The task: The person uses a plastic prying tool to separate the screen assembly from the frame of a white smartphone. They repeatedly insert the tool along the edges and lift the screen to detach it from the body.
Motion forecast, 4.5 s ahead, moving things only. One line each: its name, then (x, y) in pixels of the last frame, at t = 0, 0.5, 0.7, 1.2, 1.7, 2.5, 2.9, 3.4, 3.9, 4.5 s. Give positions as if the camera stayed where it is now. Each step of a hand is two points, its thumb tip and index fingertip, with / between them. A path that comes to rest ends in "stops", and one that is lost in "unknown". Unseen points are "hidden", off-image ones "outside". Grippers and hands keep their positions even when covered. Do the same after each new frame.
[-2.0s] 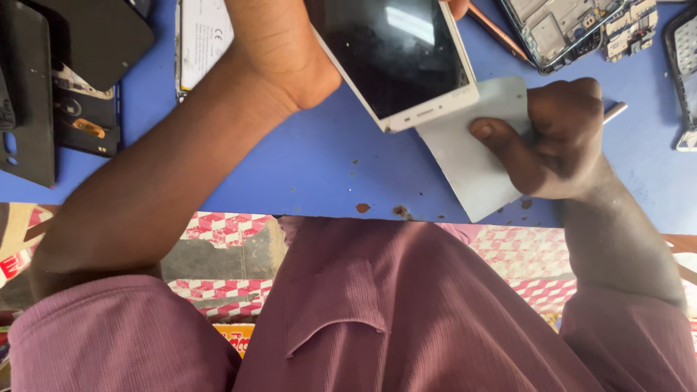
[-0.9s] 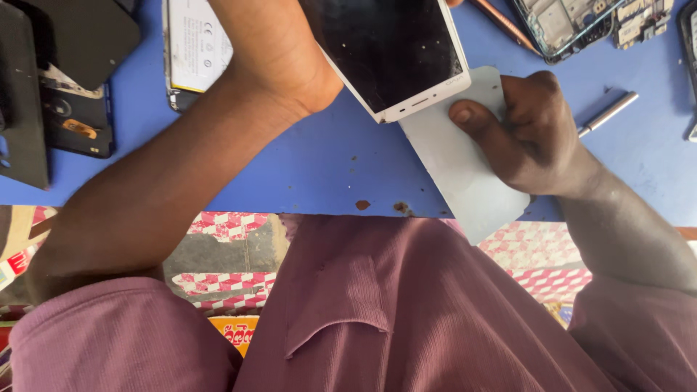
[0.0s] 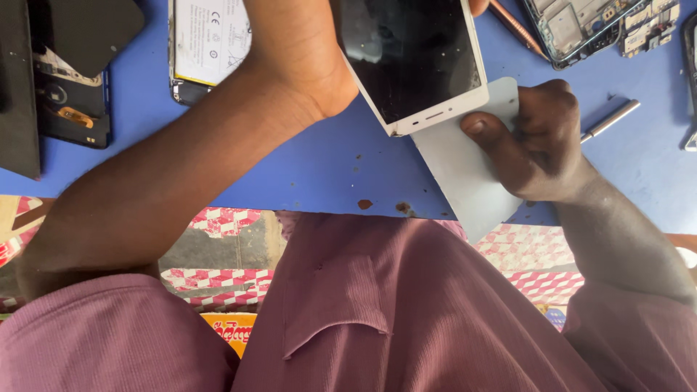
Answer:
white smartphone screen assembly: (405, 46) (411, 24) (412, 20) (408, 13) (403, 3) (429, 1) (418, 10) outside outside (435, 13)
pale gray plastic prying sheet: (470, 158) (471, 141) (465, 145) (475, 135) (476, 132) (475, 162) (474, 165) (494, 155) (513, 147) (516, 138)
left hand: outside outside outside/(450, 2) outside outside outside outside outside outside outside
right hand: (469, 118)/(465, 121) (475, 96)/(462, 98) (468, 98)/(456, 101) (492, 86)/(480, 98) (505, 85)/(487, 98) (470, 102)/(465, 101) (469, 108)/(468, 103) (490, 92)/(484, 95) (509, 81)/(505, 81) (503, 91)/(501, 84)

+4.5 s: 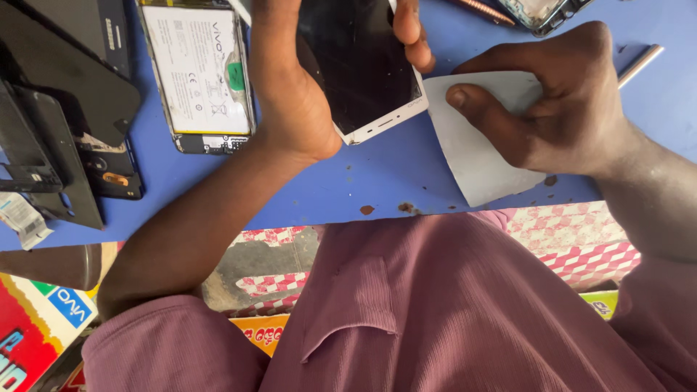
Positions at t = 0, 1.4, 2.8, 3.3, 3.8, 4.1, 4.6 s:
white smartphone screen assembly: (346, 52) (333, 55) hidden hidden (385, 47) outside outside
pale gray plastic prying sheet: (487, 136) (437, 185) (416, 184) (413, 186) (448, 166) (530, 201) (523, 201)
left hand: outside/(379, 23) outside/(358, 16) unknown
right hand: (463, 92)/(462, 84) (409, 125)/(407, 129) (408, 122)/(414, 134) (411, 123)/(415, 133) (447, 108)/(445, 115) (520, 81)/(489, 88) (527, 57)/(489, 65)

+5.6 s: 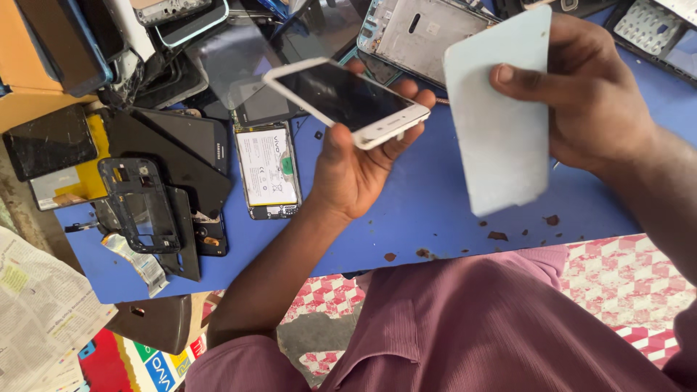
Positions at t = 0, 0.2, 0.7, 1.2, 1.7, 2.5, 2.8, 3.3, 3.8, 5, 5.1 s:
white smartphone screen assembly: (346, 100) (319, 108) (346, 92) (357, 122) (362, 127) (377, 147) (374, 151) (399, 165) (405, 171) (334, 117) (336, 119)
pale gray plastic prying sheet: (501, 112) (488, 117) (469, 143) (462, 150) (464, 150) (468, 139) (472, 147) (468, 142) (469, 149) (470, 157) (470, 160)
left hand: (340, 130)/(361, 68) (376, 134)/(341, 79) (383, 109)/(382, 91) (405, 132)/(401, 117) (408, 139)/(406, 113) (420, 148)/(389, 122) (430, 155)/(397, 133) (432, 146)/(399, 142) (436, 147)/(394, 156) (381, 123)/(393, 111) (384, 124)/(396, 114)
right hand: (501, 77)/(491, 52) (489, 108)/(487, 76) (458, 135)/(452, 116) (458, 135)/(447, 117) (455, 137)/(445, 117) (460, 130)/(454, 114) (459, 131)/(458, 115) (458, 117)/(457, 101) (463, 121)/(469, 114) (453, 120)/(457, 114) (452, 126)/(456, 118)

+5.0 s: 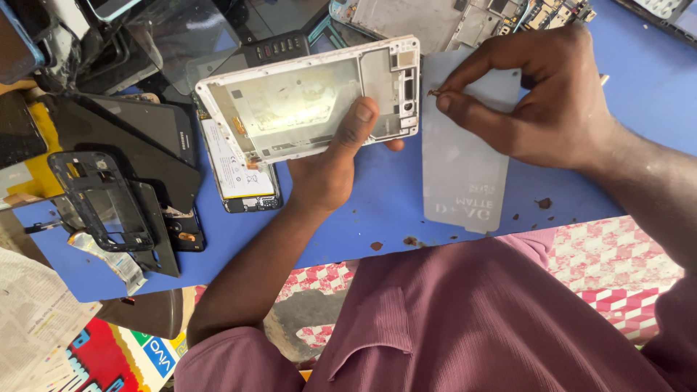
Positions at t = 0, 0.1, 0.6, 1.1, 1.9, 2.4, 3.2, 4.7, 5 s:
white smartphone screen assembly: (314, 101) (316, 104) (316, 105) (317, 111) (352, 63) (334, 125) (272, 136) (251, 144) (256, 138)
pale gray plastic prying sheet: (468, 144) (467, 148) (468, 148) (450, 154) (435, 125) (415, 149) (456, 158) (442, 150) (440, 151)
left hand: (369, 108)/(381, 92) (373, 109)/(385, 96) (376, 111)/(389, 97) (372, 117)/(383, 100) (339, 107)/(360, 57) (318, 148)/(297, 29) (222, 107)/(286, 70) (193, 129)/(276, 82) (199, 126)/(277, 78)
right hand: (449, 102)/(454, 95) (447, 108)/(452, 100) (441, 114)/(451, 97) (438, 114)/(432, 93) (454, 91)/(465, 61) (420, 153)/(433, 129) (448, 141)/(450, 101) (421, 136)/(416, 108) (423, 136)/(415, 108)

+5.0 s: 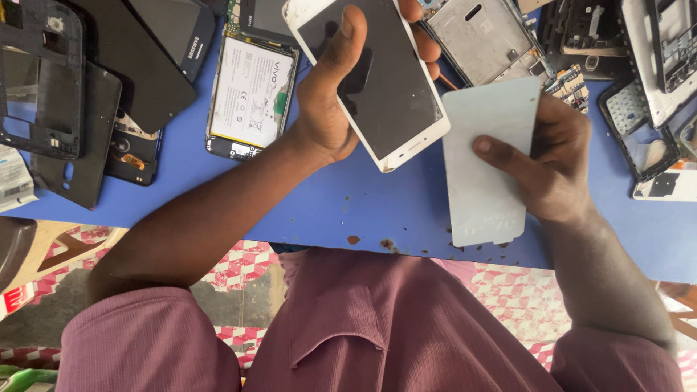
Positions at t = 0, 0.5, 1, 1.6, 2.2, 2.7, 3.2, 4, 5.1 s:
white smartphone screen assembly: (366, 72) (365, 71) (367, 70) (370, 69) (381, 85) (377, 89) (379, 94) (388, 100) (383, 108)
pale gray plastic prying sheet: (489, 161) (499, 157) (486, 159) (493, 157) (451, 177) (447, 184) (437, 183) (456, 185) (473, 159)
left hand: (341, 24)/(410, 30) (342, 26)/(405, 25) (351, 28)/(408, 24) (361, 33)/(409, 25) (395, 59)/(416, 46) (386, 51)/(417, 57) (392, 45)/(417, 85) (389, 64)/(427, 92) (388, 102)/(404, 70)
right hand: (481, 144)/(481, 119) (488, 136)/(493, 112) (479, 140)/(482, 112) (485, 133)/(488, 107) (454, 153)/(453, 156) (452, 156)/(448, 147) (441, 156)/(444, 159) (454, 153)/(444, 135) (432, 178)/(440, 156)

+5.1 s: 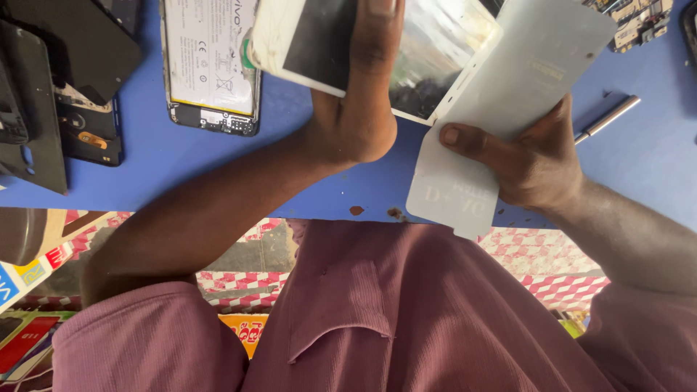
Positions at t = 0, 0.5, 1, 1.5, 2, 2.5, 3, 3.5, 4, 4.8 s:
white smartphone screen assembly: (376, 46) (379, 61) (374, 51) (371, 37) (383, 23) (360, 42) (375, 41) (386, 37) (391, 38) (415, 52)
pale gray plastic prying sheet: (503, 109) (509, 108) (503, 117) (500, 126) (494, 120) (499, 131) (494, 137) (488, 138) (489, 147) (514, 191)
left hand: (383, 35)/outside (391, 36)/(401, 55) (386, 41)/outside (357, 14)/(377, 5) (367, 11)/outside (361, 35)/outside (390, 15)/outside outside/(454, 24) outside/(462, 22) outside/(453, 20)
right hand: (446, 134)/(458, 105) (452, 135)/(461, 96) (451, 136)/(454, 110) (451, 153)/(453, 122) (536, 65)/(523, 64) (534, 79)/(523, 89) (523, 90)/(515, 100) (512, 92)/(504, 102) (510, 95)/(507, 109) (501, 129)/(501, 130)

